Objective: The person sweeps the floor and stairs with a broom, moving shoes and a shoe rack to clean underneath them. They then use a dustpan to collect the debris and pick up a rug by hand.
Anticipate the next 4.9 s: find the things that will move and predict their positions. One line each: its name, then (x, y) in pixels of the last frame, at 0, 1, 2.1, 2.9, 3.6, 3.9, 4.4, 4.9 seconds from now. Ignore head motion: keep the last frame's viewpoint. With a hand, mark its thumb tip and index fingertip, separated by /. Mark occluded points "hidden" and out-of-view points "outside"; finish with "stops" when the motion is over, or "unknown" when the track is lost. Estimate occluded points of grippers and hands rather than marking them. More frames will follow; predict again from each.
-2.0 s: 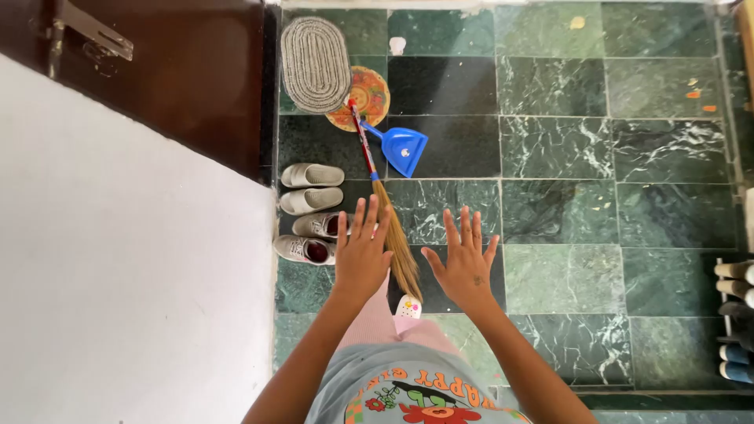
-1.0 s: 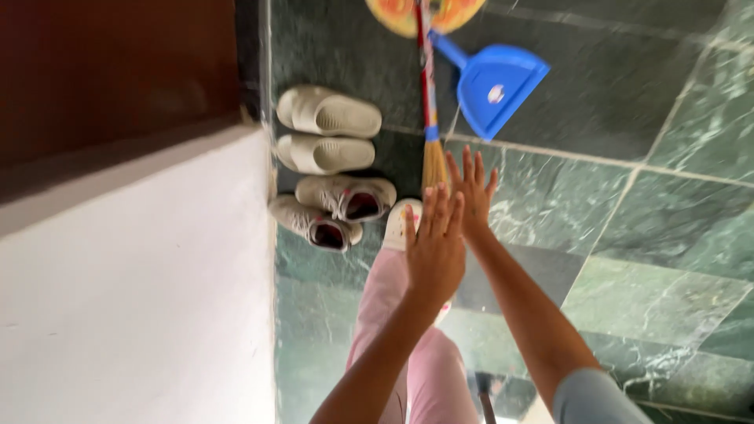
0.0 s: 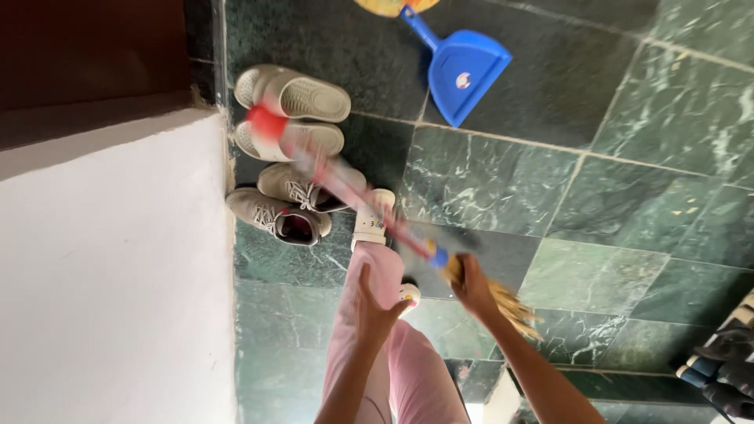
grass broom with red handle: (438, 257) outside outside outside outside outside outside outside
left hand: (410, 299)/(371, 261) outside outside outside outside outside outside outside
right hand: (454, 278)/(457, 258) outside outside outside outside outside outside outside

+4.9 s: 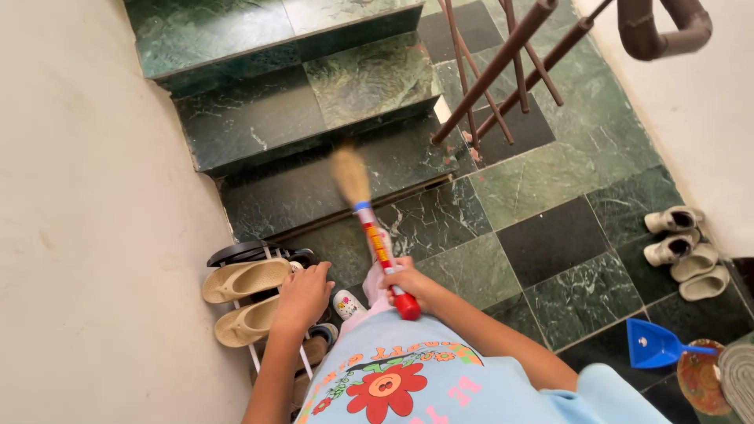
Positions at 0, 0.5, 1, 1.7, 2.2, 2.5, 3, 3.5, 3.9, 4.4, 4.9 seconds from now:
grass broom with red handle: (362, 207) (433, 214) (490, 212) (458, 188) (302, 194) (208, 162) (204, 166) (357, 121) (372, 79) (257, 149) (295, 143)
left hand: (331, 284)/(326, 265) (340, 325)/(325, 303) (409, 303)/(393, 276) (406, 354)/(382, 332) (366, 286)/(345, 270) (305, 279)/(285, 264) (284, 255)/(268, 243) (302, 226)/(288, 211) (318, 215)/(301, 200) (294, 232)/(270, 212) (285, 230)/(260, 215)
right hand: (382, 280)/(394, 259) (470, 251)/(466, 257) (499, 271)/(501, 265) (465, 232)/(465, 233) (422, 266)/(400, 238) (285, 228)/(281, 209) (277, 234)/(276, 204) (395, 188)/(394, 176) (399, 173)/(403, 152) (317, 206)/(313, 183) (375, 196)/(364, 166)

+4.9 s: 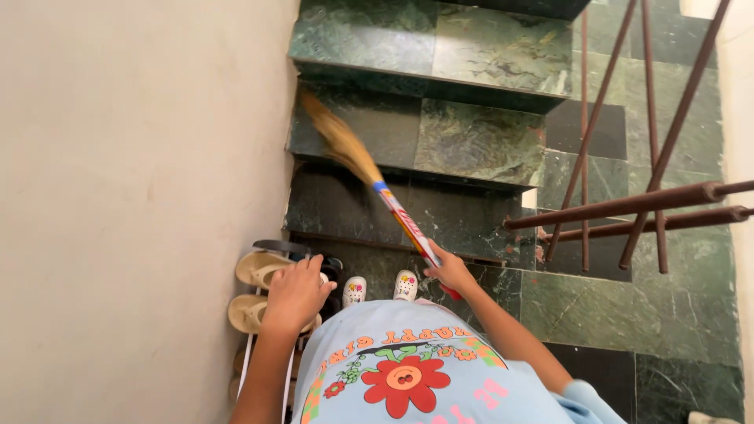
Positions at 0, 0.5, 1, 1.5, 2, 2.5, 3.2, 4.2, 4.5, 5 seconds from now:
grass broom with red handle: (379, 187) (537, 224) (473, 126) (335, 91) (344, 64) (455, 83) outside outside outside (538, 64)
left hand: (332, 282)/(318, 255) (385, 263)/(379, 238) (370, 259)/(359, 238) (318, 288)/(298, 264) (358, 260)/(342, 240) (415, 217)/(411, 191) (377, 186)/(376, 159) (321, 149)/(317, 125) (351, 144)/(348, 121) (357, 151)/(357, 128)
right hand: (427, 274)/(430, 239) (502, 305)/(529, 288) (439, 252)/(470, 224) (355, 188)/(364, 156) (361, 159)/(374, 126) (459, 169)/(472, 154) (424, 76)/(451, 65) (409, 0)/outside (522, 40)/(541, 34) (493, 118)/(504, 118)

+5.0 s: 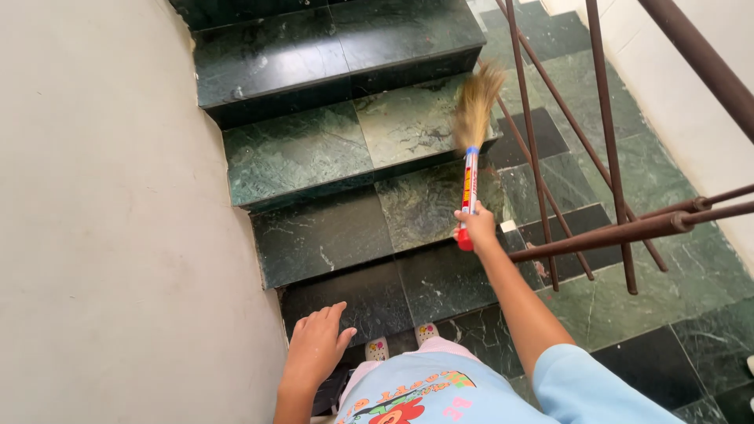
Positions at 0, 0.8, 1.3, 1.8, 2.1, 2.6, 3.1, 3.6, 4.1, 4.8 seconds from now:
grass broom with red handle: (472, 151) (495, 252) (490, 360) (546, 414) (630, 417) (617, 417) (658, 387) (534, 390) outside (457, 386)
left hand: (352, 332)/(341, 305) (358, 342)/(351, 315) (434, 404)/(425, 371) outside outside outside/(590, 421) (554, 396)/(530, 364) outside outside outside
right hand: (456, 212)/(464, 203) (489, 320)/(500, 311) outside outside outside outside outside (609, 423)/(579, 394) outside/(591, 412) (523, 363)/(508, 362)

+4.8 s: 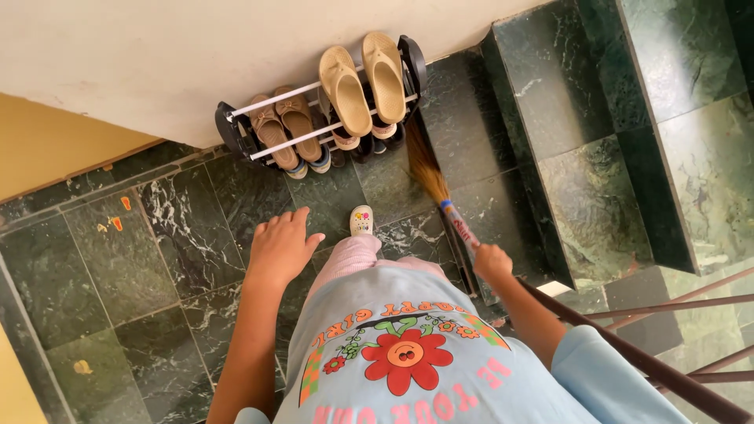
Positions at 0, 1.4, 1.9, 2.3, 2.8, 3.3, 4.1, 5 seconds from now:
grass broom with red handle: (445, 204) (412, 303) (379, 274) (338, 226) (348, 289) outside (495, 397) outside
left hand: (320, 238)/(303, 210) outside outside outside outside outside outside outside
right hand: (480, 264)/(474, 252) (469, 382)/(467, 345) (391, 340)/(395, 339) (386, 282)/(389, 277) (437, 329)/(432, 317) outside/(481, 412) outside/(523, 417) outside

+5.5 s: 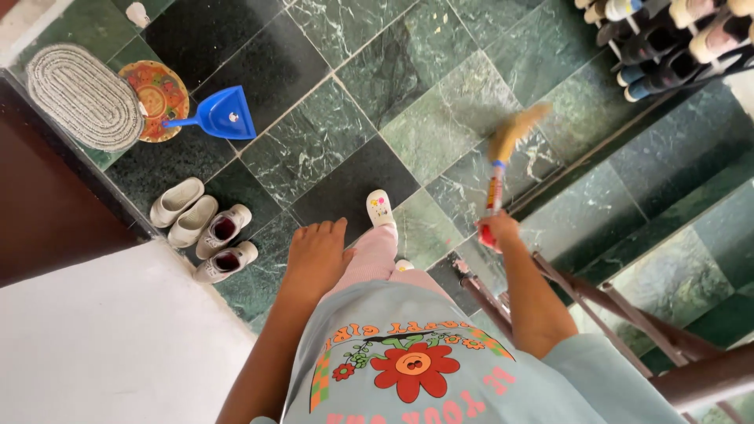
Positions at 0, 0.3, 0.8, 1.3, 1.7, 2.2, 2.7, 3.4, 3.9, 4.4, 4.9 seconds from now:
grass broom with red handle: (498, 165) (390, 161) (473, 89) (571, 92) (414, 53) outside outside outside outside outside outside
left hand: (353, 252)/(343, 223) (356, 227)/(357, 198) (384, 119)/(375, 120) (397, 81)/(388, 81) (379, 107)/(372, 109) (381, 24)/(373, 25) (336, 49)/(327, 53) outside outside outside outside
right hand: (478, 221)/(485, 212) (435, 234)/(431, 201) (513, 195)/(524, 163) (540, 108)/(543, 108) (461, 113)/(456, 95) (533, 37)/outside (483, 31)/(488, 21) outside outside outside outside

